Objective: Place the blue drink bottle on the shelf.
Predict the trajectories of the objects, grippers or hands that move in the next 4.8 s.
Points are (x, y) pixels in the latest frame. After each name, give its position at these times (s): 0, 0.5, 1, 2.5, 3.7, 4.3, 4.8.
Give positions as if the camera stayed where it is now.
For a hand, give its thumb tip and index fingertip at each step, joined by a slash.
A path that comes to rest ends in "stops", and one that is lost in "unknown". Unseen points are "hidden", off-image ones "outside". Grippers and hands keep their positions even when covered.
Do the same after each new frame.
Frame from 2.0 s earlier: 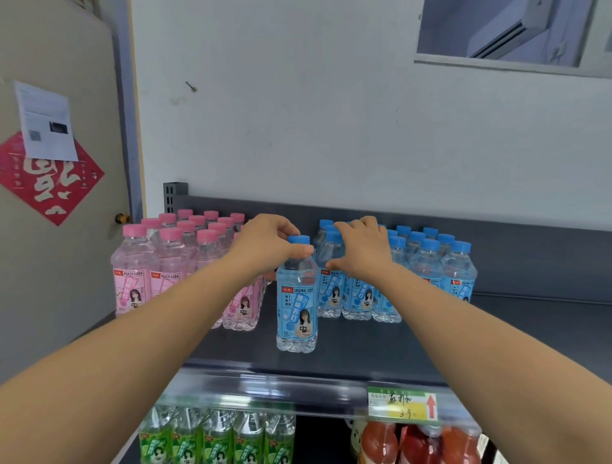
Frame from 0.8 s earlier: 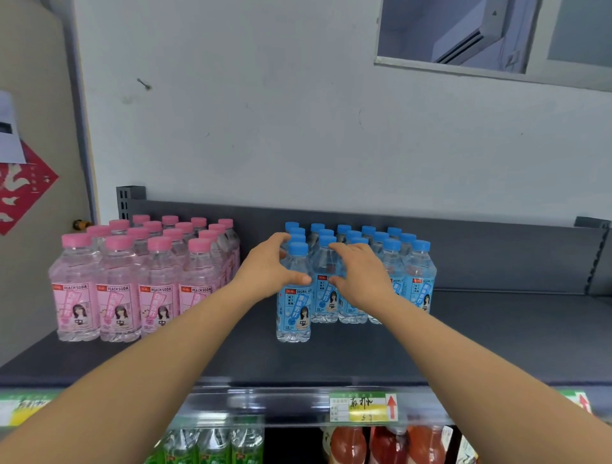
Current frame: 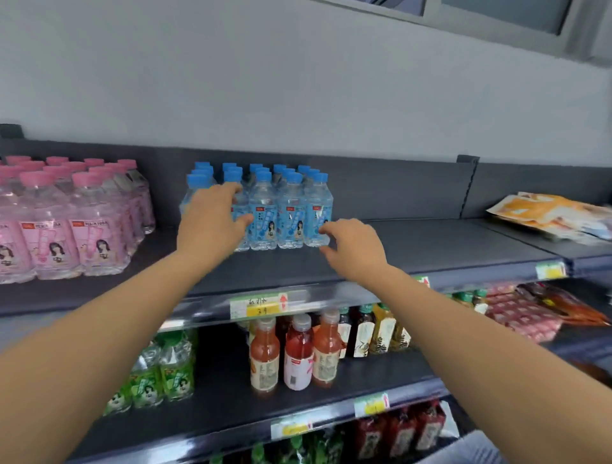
blue-label drink bottle: hidden outside outside outside (365, 403) (295, 270) (274, 229)
blue-label drink bottle: hidden outside outside outside (404, 379) (339, 254) (327, 220)
left hand: (252, 213)/(239, 187) (365, 353)/(362, 336) outside outside (371, 381)/(347, 359) (305, 251)/(276, 236) (282, 215)/(266, 205)
right hand: (320, 242)/(319, 226) (446, 376)/(443, 361) outside outside (405, 378)/(390, 371) (345, 249)/(346, 234) (327, 211)/(332, 200)

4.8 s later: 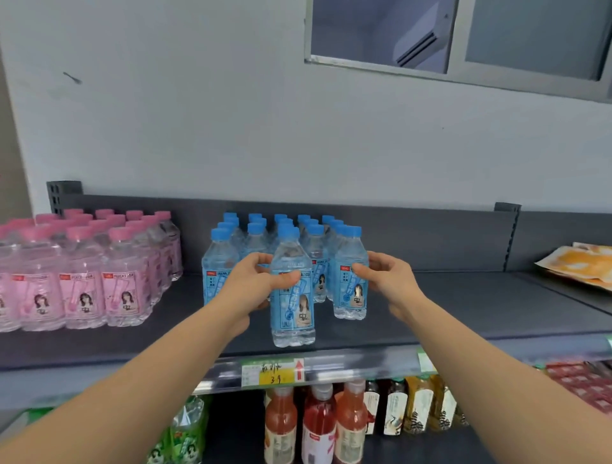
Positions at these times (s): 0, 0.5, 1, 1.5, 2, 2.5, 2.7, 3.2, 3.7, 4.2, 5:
blue-label drink bottle: (292, 289) (293, 283) (317, 276) (318, 275) (320, 276) (322, 284) stops
left hand: (301, 274)/(285, 262) (301, 271)/(286, 256) (324, 276)/(306, 247) (321, 295)/(302, 273) (323, 296)/(302, 270) (406, 339)/(392, 304) (472, 437)/(459, 396) outside outside outside outside
right hand: (351, 267)/(356, 255) (354, 270)/(359, 258) (357, 277)/(363, 263) (353, 286)/(359, 273) (357, 289)/(365, 274) (473, 355)/(468, 341) (554, 451)/(546, 436) outside outside outside outside

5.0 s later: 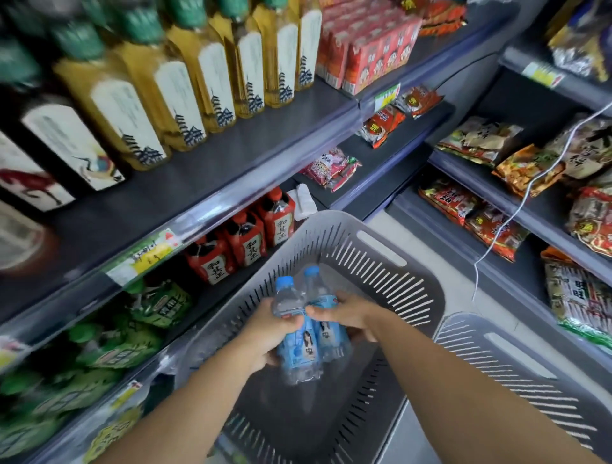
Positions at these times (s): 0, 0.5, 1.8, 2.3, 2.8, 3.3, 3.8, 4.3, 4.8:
blue-label drink bottle: (296, 333) (185, 320) hidden hidden hidden hidden hidden hidden hidden
blue-label drink bottle: (325, 316) (257, 278) hidden hidden hidden hidden hidden hidden hidden
left hand: (304, 317)/(303, 311) (189, 299)/(171, 266) unknown
right hand: (301, 311)/(312, 304) (229, 291)/(251, 258) unknown

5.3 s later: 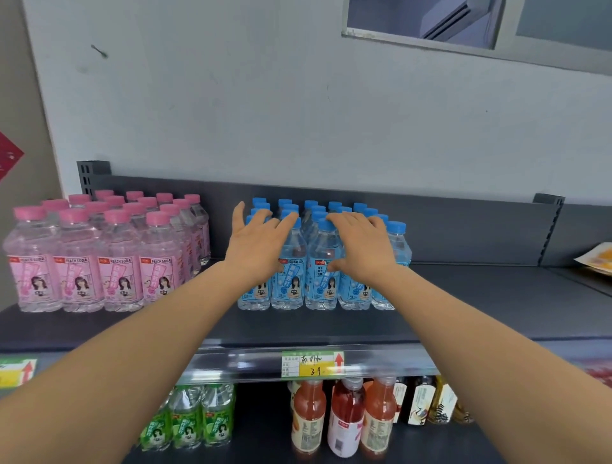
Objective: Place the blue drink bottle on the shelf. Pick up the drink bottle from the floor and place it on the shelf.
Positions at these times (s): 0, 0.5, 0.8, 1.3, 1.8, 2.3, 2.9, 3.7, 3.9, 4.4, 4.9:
left hand: (284, 264)/(294, 209) (271, 266)/(289, 217) (284, 338)/(291, 300) outside outside outside outside outside outside outside outside
right hand: (324, 264)/(328, 214) (338, 277)/(339, 231) (372, 348)/(366, 321) outside outside outside outside outside outside outside outside

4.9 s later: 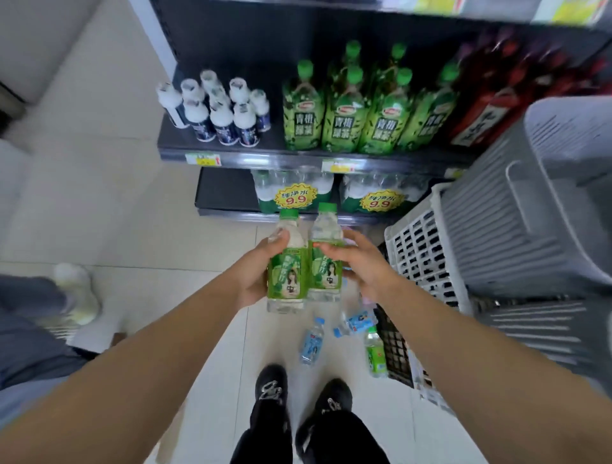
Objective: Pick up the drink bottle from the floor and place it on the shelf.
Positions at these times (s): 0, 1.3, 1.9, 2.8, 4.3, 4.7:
green-label drink bottle: (288, 262) hidden outside outside outside outside
green-label drink bottle: (326, 254) outside outside outside outside outside
left hand: (291, 232)/(297, 236) outside outside outside outside outside
right hand: (318, 248)/(332, 233) outside outside outside outside outside

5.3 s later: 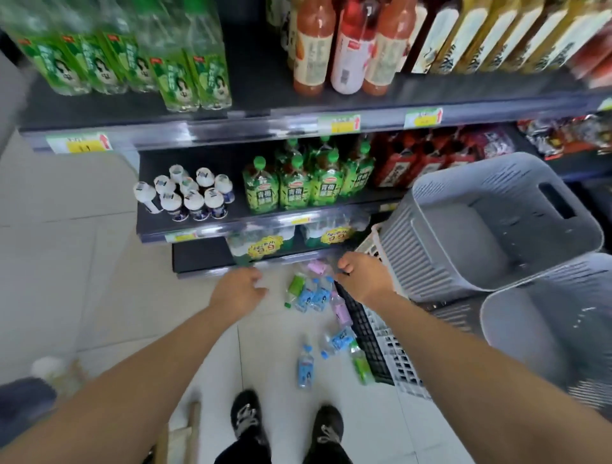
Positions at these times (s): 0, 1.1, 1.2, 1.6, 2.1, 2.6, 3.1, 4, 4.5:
blue-label drink bottle: (305, 367) (305, 367) (305, 367) (306, 371) (307, 359) (288, 349) (261, 309) (185, 40) outside
blue-label drink bottle: (339, 342) (339, 342) (339, 342) (336, 346) (324, 349) (312, 337) (299, 295) (298, 43) outside
left hand: (265, 288)/(260, 279) (309, 375)/(302, 369) (308, 375)/(301, 368) (312, 376)/(301, 362) (312, 362)/(304, 357) (287, 342)/(283, 341) (264, 311)/(246, 289) (191, 19)/outside unknown
right hand: (338, 273)/(339, 271) (347, 358)/(347, 345) (343, 355)/(343, 343) (340, 345)/(331, 336) (313, 353)/(323, 342) (303, 332)/(310, 320) (285, 296)/(296, 270) (281, 19)/outside outside

